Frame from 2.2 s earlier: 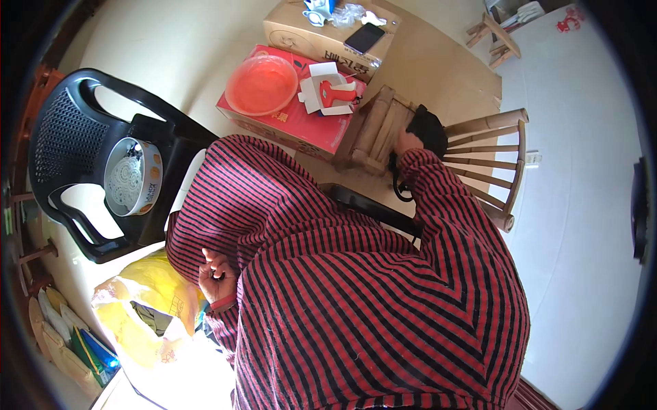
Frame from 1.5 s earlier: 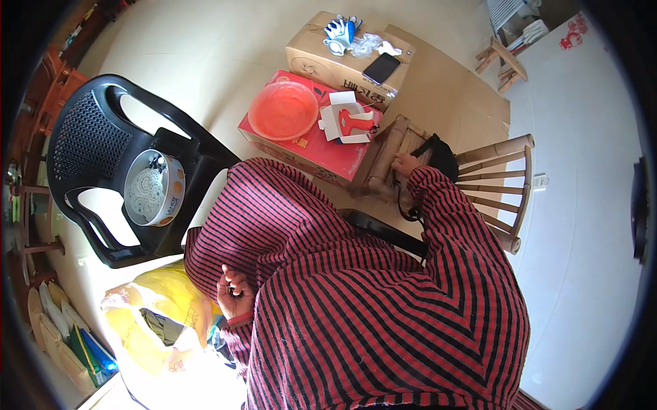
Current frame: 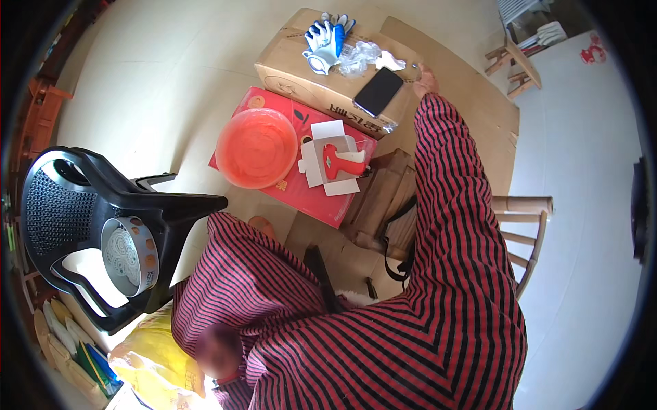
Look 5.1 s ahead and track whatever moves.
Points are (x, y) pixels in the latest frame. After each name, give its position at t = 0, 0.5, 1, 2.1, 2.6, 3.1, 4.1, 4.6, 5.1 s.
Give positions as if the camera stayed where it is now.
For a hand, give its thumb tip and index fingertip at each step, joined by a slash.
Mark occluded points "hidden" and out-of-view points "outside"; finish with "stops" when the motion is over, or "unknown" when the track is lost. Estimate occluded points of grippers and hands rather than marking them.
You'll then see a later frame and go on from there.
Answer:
small dark round cap: (415, 67) (414, 66) (398, 75) (256, 333) (334, 279) (338, 263) (317, 253) (315, 257) hidden
left hand: (212, 348)/(206, 335) (222, 353)/(215, 341) (220, 339)/(215, 326) (221, 352)/(214, 339) (222, 352)/(215, 339) (222, 351)/(216, 338) (223, 337)/(219, 325) stops
right hand: (418, 76)/(419, 64) (413, 74)/(417, 72) (406, 66)/(396, 60) (310, 200)/(305, 183) (345, 236)/(343, 236) (345, 237)/(342, 239) (320, 235)/(317, 234) (317, 237)/(315, 241) (503, 134)/(496, 133)

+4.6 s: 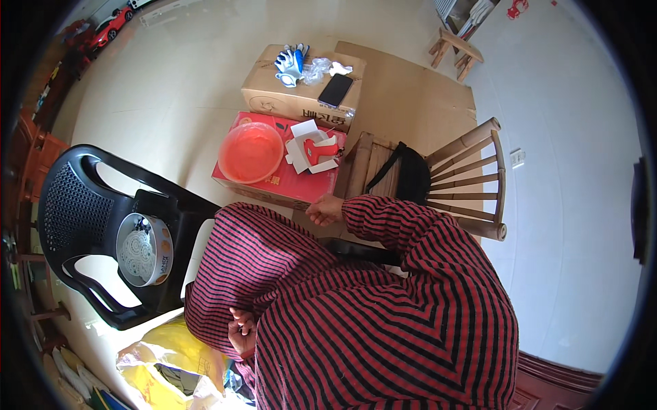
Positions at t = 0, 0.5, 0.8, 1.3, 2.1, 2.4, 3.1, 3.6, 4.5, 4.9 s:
grey folding umbrella: hidden hidden hidden hidden hidden hidden (172, 384) (181, 355) (153, 401) (215, 307)
bunch of small black caps: (242, 329) (248, 334) (250, 322) (156, 278) (147, 226) (141, 231) hidden hidden hidden hidden
left hand: (236, 322)/(231, 310) (239, 318)/(234, 306) (236, 315)/(233, 305) (151, 266)/(157, 268) (123, 227)/(133, 218) (98, 234)/(103, 217) outside (172, 362)/(166, 373) outside (182, 341)/(171, 334)
right hand: (309, 209)/(308, 214) (433, 90)/(429, 93) (331, 145)/(326, 142) (232, 250)/(225, 244) (230, 244)/(225, 241) (229, 246)/(225, 244) (233, 241)/(227, 239) (235, 236)/(229, 234) (210, 288)/(196, 277) (228, 273)/(215, 260)

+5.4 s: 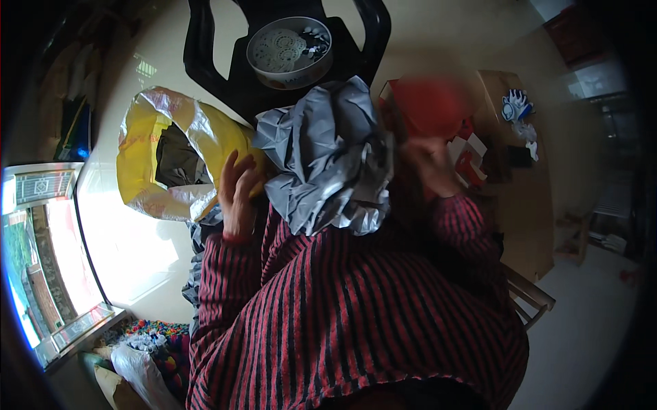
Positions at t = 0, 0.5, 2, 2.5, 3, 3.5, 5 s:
grey folding umbrella: (328, 156) (324, 171) (332, 154) (334, 164) (302, 164) (266, 139) (288, 130)
left hand: (252, 171)/(253, 156) (309, 216)/(308, 179) (229, 165)/(231, 145) (292, 154)/(302, 143) (166, 142)/(167, 124) (233, 118)/(192, 42) (244, 107)/(242, 97)
right hand: (396, 158)/(390, 153) (318, 110)/(302, 101) (417, 144)/(430, 108) (392, 157)/(388, 134) (427, 206)/(432, 192) (274, 106)/(252, 60) (278, 90)/(266, 79)

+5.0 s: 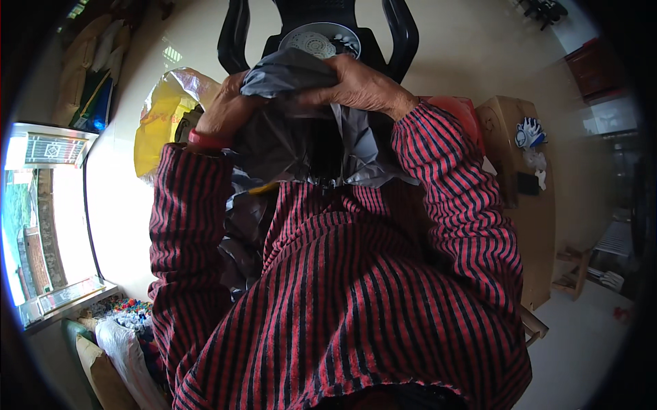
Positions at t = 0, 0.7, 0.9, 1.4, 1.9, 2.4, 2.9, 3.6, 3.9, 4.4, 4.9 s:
grey folding umbrella: (313, 123) (313, 128) (312, 130) (313, 132) (318, 135) (340, 137) (357, 145) (351, 149) (349, 149) (349, 143) (317, 136)
left hand: (275, 95)/(274, 87) (306, 111)/(309, 86) (309, 117)/(314, 92) (312, 120)/(316, 98) (324, 126)/(331, 108) (338, 137)/(346, 125) (321, 148)/(331, 144) (302, 150)/(309, 147) (294, 153)/(305, 149) (322, 154)/(332, 142) (315, 161)/(323, 147)
right hand: (309, 84)/(300, 72) (314, 88)/(309, 76) (318, 92)/(313, 76) (324, 96)/(320, 78) (338, 100)/(330, 83) (369, 122)/(363, 102) (438, 148)/(428, 149) (414, 164)/(409, 167) (406, 210)/(402, 209) (415, 176)/(413, 173) (368, 71)/(371, 66)

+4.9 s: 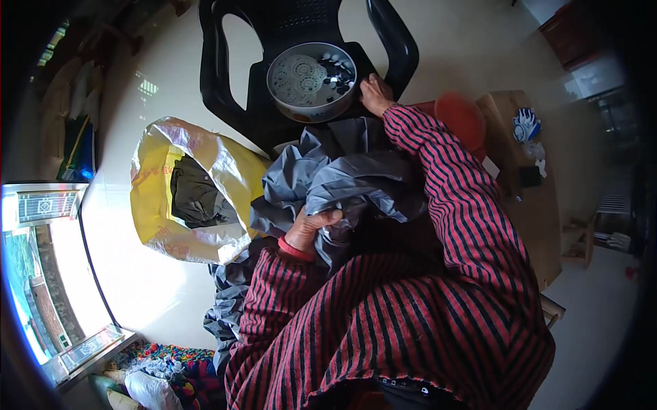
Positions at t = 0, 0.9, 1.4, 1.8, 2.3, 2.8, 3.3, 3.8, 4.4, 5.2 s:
grey folding umbrella: (334, 184) (326, 198) (334, 195) (329, 198) (326, 197) (328, 195) (331, 193) (332, 191) (337, 189) (346, 190)
small black thread snips: (366, 84) (384, 87) (375, 165) (380, 187) (373, 188) (375, 187) (375, 186) (381, 185) (385, 184) (389, 185)
left hand: (337, 214)/(340, 193) (330, 201)/(336, 186) (339, 183)/(351, 182) (339, 188)/(348, 184) (339, 185)/(348, 182) (342, 184)/(352, 183) (347, 185)/(357, 183) (354, 181)/(363, 181) (359, 182)/(368, 176) (369, 191)/(376, 179)
right hand: (363, 91)/(365, 86) (374, 97)/(366, 107) (373, 159)/(377, 166) (381, 198)/(391, 183) (379, 196)/(390, 182) (380, 197)/(394, 185) (382, 196)/(397, 186) (385, 195)/(403, 185) (390, 192)/(408, 187) (394, 196)/(406, 194)

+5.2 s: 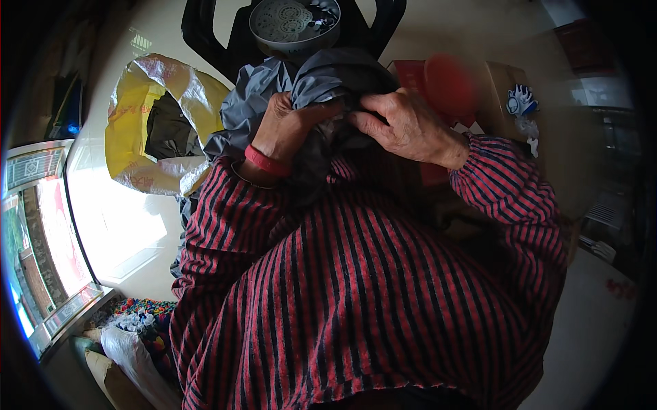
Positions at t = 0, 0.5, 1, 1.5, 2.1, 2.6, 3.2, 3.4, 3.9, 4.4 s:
grey folding umbrella: (306, 108) (300, 108) (289, 112) (290, 107) (299, 105) (291, 113) (275, 126) (265, 130) (275, 135) (274, 131)
small black thread snips: (354, 107) (357, 107) (338, 103) (334, 111) (353, 26) hidden hidden hidden hidden hidden
small black plastic cap: hidden hidden hidden hidden hidden (312, 19) (245, 66) (247, 108) (274, 117) (270, 119)
left hand: (331, 110)/(340, 100) (336, 109)/(342, 106) (312, 117)/(324, 110) (307, 121)/(314, 110) (316, 165)/(315, 138) (311, 169)/(307, 149) (294, 151)/(287, 129) (283, 145)/(270, 121) (292, 149)/(266, 129) (289, 149)/(261, 126)
right hand: (358, 118)/(373, 119) (361, 127)/(374, 129) (335, 111)/(332, 103) (333, 105)/(331, 98) (348, 33)/(351, 30) (313, 28)/(311, 26) (257, 61)/(256, 65) (260, 111)/(255, 107) (291, 120)/(286, 112) (288, 123)/(282, 112)

